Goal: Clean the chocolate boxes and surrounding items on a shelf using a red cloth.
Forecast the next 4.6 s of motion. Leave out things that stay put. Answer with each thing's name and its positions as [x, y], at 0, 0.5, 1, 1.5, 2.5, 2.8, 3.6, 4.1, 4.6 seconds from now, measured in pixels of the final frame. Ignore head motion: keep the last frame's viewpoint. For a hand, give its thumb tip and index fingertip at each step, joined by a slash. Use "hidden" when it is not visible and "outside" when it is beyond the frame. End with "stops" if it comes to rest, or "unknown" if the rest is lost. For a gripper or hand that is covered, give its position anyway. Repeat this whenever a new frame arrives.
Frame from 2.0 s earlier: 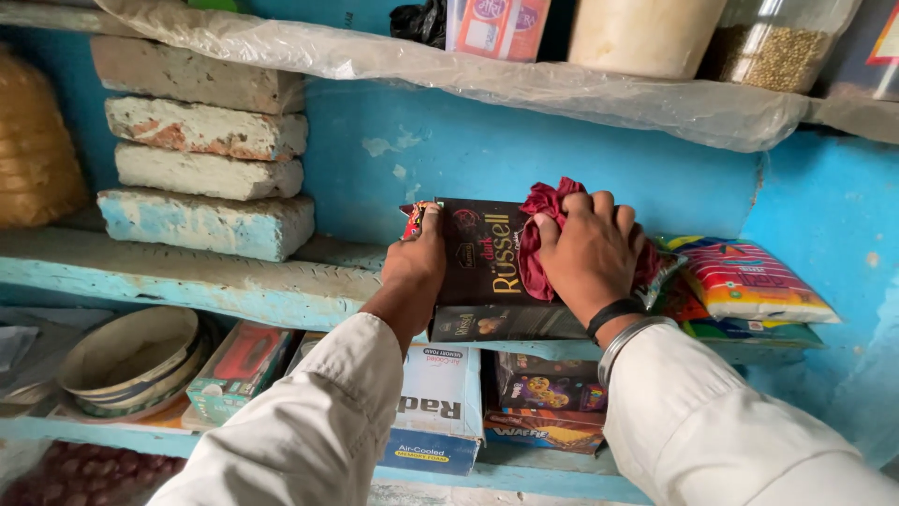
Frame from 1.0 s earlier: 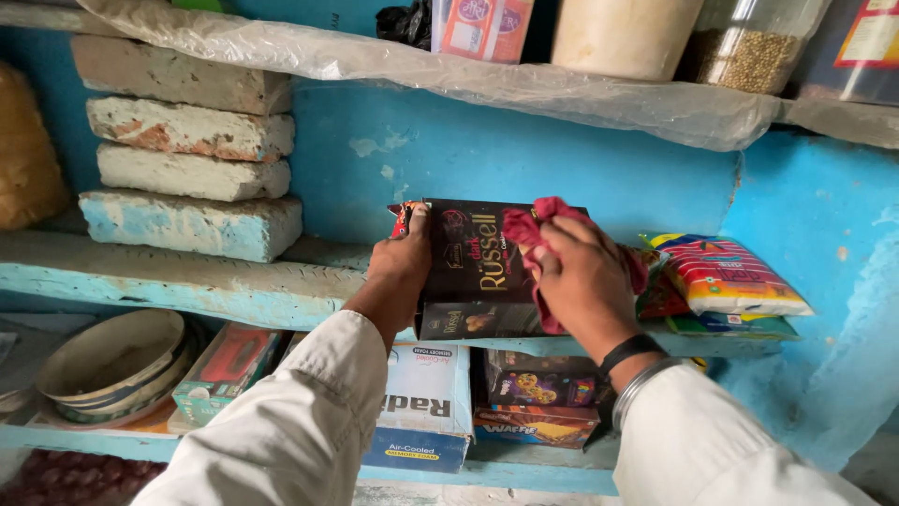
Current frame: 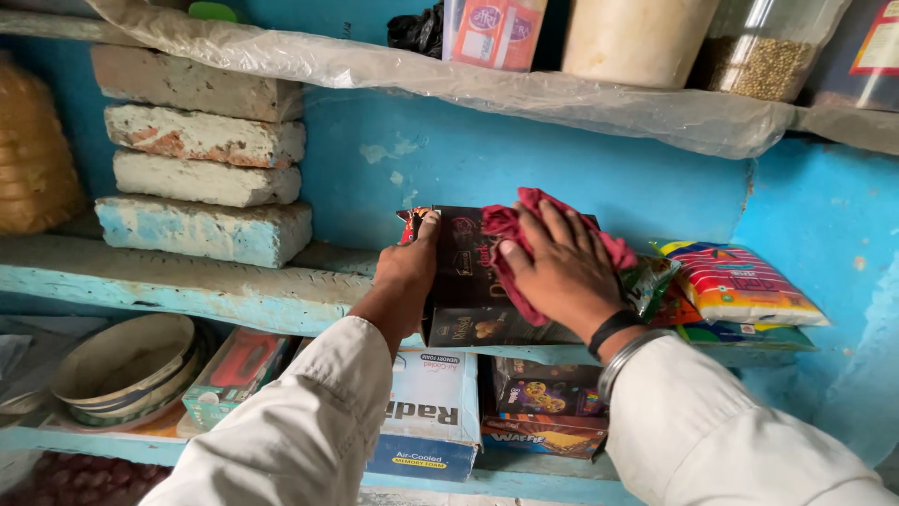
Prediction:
red cloth: [517, 239] [559, 256] [467, 249] [534, 248] [447, 410] [436, 398] [497, 379] [605, 410] [626, 435]
black Russell chocolate box: [508, 273] [512, 277] [518, 289] [446, 289] [373, 410] [370, 397] [373, 382] [396, 399] [396, 399]
purple cookie box: [548, 389] [548, 389] [548, 389] [548, 389] [548, 389] [548, 389] [548, 389] [585, 390] [591, 389]
left hand: [434, 212]/[410, 256] [433, 214]/[427, 254] [436, 234]/[441, 260] [338, 245]/[354, 282] [335, 350]/[327, 374] [313, 339]/[302, 357] [451, 379]/[442, 369] [563, 435]/[572, 415] [573, 403]/[511, 369]
right hand: [509, 246]/[523, 204] [517, 283]/[538, 243] [455, 287]/[463, 227] [540, 231]/[562, 192] [433, 434]/[460, 371] [440, 435]/[451, 367] [516, 385]/[513, 357] [621, 396]/[655, 373] [631, 403]/[636, 381]

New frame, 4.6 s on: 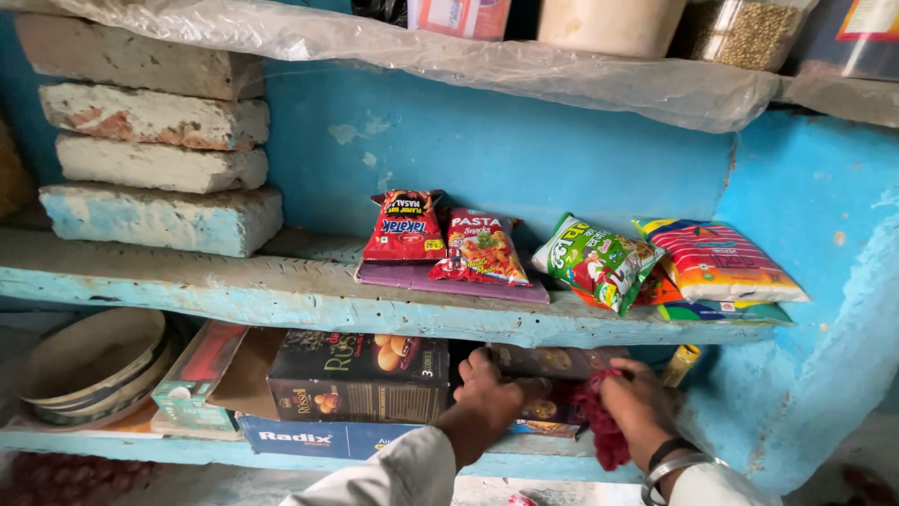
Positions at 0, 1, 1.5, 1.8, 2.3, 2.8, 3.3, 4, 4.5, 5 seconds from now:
red cloth: [601, 415] [720, 371] [536, 230] [431, 242] [472, 210] [461, 222] [412, 209] [419, 196] [384, 232] [416, 198]
purple cookie box: [555, 379] outside [420, 371] [447, 288] [429, 280] [431, 287] [436, 282] [429, 276] [440, 274] [424, 278]
left hand: [547, 387]/[487, 354] [461, 422]/[493, 433] [423, 294]/[414, 246] [408, 268]/[406, 230] [401, 265]/[389, 227] [388, 262]/[387, 230] [388, 266]/[389, 233] [391, 268]/[391, 227] [382, 251]/[406, 254] [383, 255]/[389, 233]
right hand: [607, 384]/[612, 362] [695, 336]/[713, 350] [556, 243]/[561, 186] [437, 253]/[444, 209] [477, 223]/[497, 182] [459, 235]/[479, 194] [416, 221]/[428, 181] [426, 204]/[439, 165] [404, 252]/[387, 211] [439, 204]/[440, 173]

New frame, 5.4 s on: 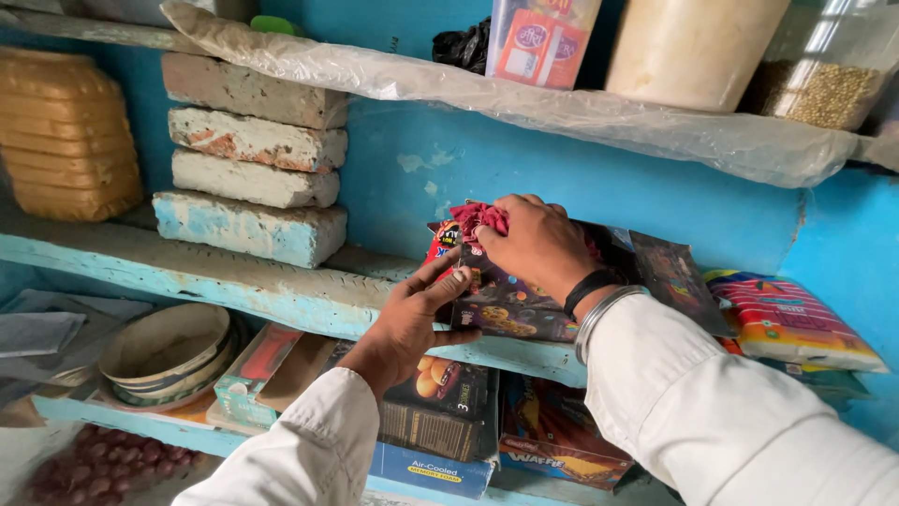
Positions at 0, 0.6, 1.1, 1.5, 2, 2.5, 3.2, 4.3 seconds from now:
red cloth: [480, 219] [477, 245] [466, 259] [467, 239] [463, 267] [523, 240] [504, 265] [517, 232]
left hand: [463, 271]/[459, 253] [463, 268]/[445, 230] [454, 270]/[462, 247] [462, 265]/[455, 240] [452, 261]/[473, 262] [459, 264]/[463, 252] [484, 273]/[500, 222] [503, 237]/[508, 220]
right hand: [481, 232]/[500, 204] [489, 257]/[487, 207] [482, 275]/[478, 250] [493, 249]/[478, 222] [476, 285]/[475, 253] [538, 252]/[532, 225] [521, 276]/[515, 251] [535, 267]/[547, 216]

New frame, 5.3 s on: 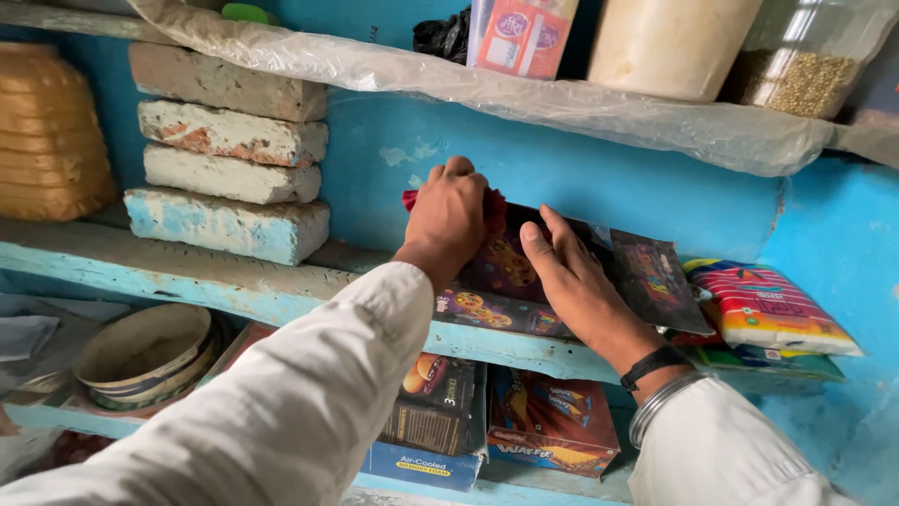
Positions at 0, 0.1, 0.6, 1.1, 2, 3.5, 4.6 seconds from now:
red cloth: [486, 211] [505, 214] [515, 259] [493, 228] [480, 227] [528, 229] [560, 271]
left hand: [489, 204]/[482, 197] [501, 207]/[487, 190] [510, 294]/[534, 276] [488, 231]/[488, 231] [468, 242]/[469, 241] [510, 267]/[478, 187] [513, 300]/[469, 179]
right hand: [531, 229]/[545, 208] [533, 230]/[550, 208] [539, 231]/[541, 213] [537, 234]/[538, 220] [550, 226]/[544, 210] [514, 242]/[530, 202] [554, 276]/[558, 242]

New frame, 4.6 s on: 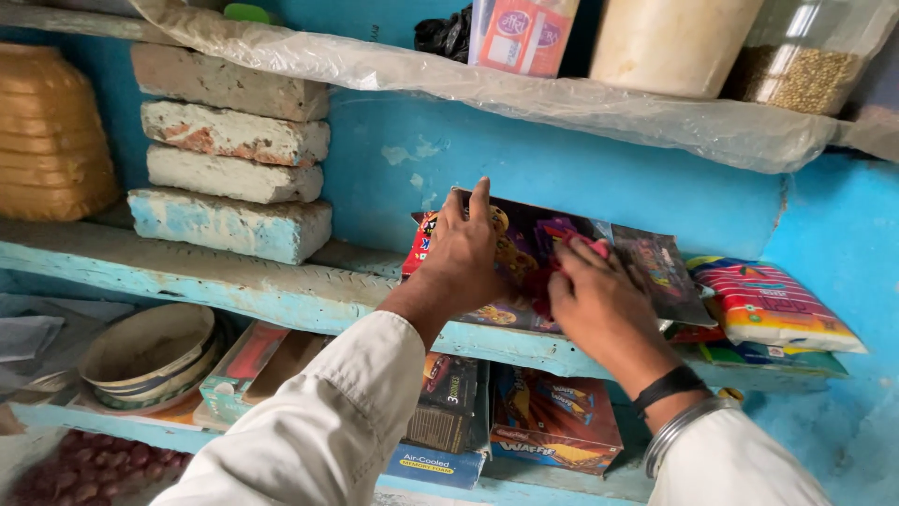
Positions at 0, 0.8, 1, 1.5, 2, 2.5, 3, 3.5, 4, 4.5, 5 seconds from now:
red cloth: [565, 270] [584, 229] [584, 259] [548, 277] [536, 319] [544, 270] [550, 226] [515, 249] [554, 233] [516, 288] [568, 252]
left hand: [517, 300]/[473, 178] [518, 318]/[491, 196] [517, 313]/[493, 193] [514, 313]/[498, 232] [511, 316]/[491, 225] [509, 310]/[483, 199] [514, 310]/[480, 206] [511, 306]/[479, 206] [512, 310]/[470, 206] [505, 268]/[468, 187] [501, 273]/[451, 235]
right hand: [559, 276]/[562, 241] [554, 259]/[561, 219] [572, 276]/[578, 244] [549, 269]/[553, 226] [555, 284]/[559, 260] [506, 254]/[496, 211] [550, 245]/[557, 220] [504, 251]/[492, 207] [556, 258]/[559, 228] [520, 265]/[502, 228] [562, 252]/[568, 225]

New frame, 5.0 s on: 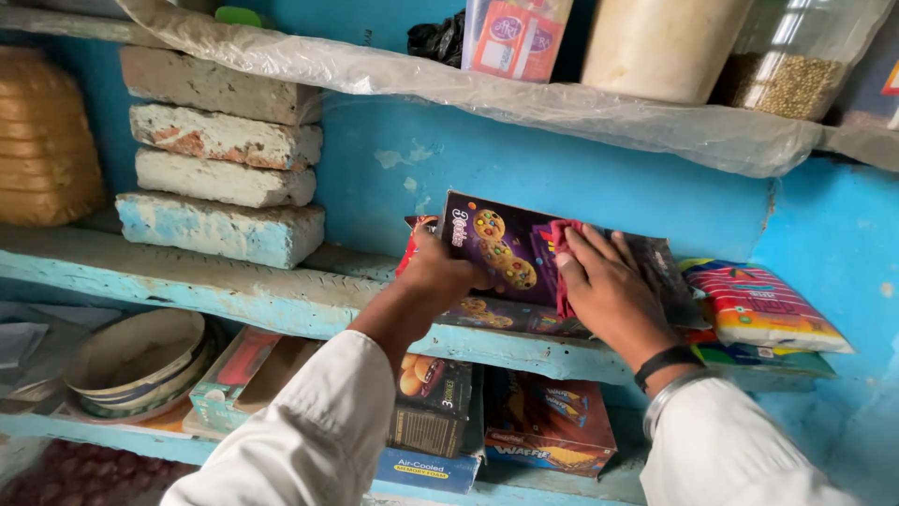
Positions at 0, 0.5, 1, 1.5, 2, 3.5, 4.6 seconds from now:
red cloth: [565, 260] [471, 301] [592, 258] [443, 240] [602, 254] [575, 297] [568, 259]
purple cookie box: [545, 270] [552, 272] [561, 289] stops
left hand: [495, 282]/[443, 242] [452, 235]/[448, 246] [459, 260]/[455, 257] [437, 252]/[475, 270] [455, 259]/[446, 260] [437, 249]/[453, 269] [441, 253]/[454, 276]
right hand: [559, 260]/[564, 231] [471, 288]/[473, 246] [586, 266]/[603, 235] [462, 269]/[451, 228] [601, 268]/[612, 240] [577, 293]/[592, 258] [567, 255]/[580, 228]

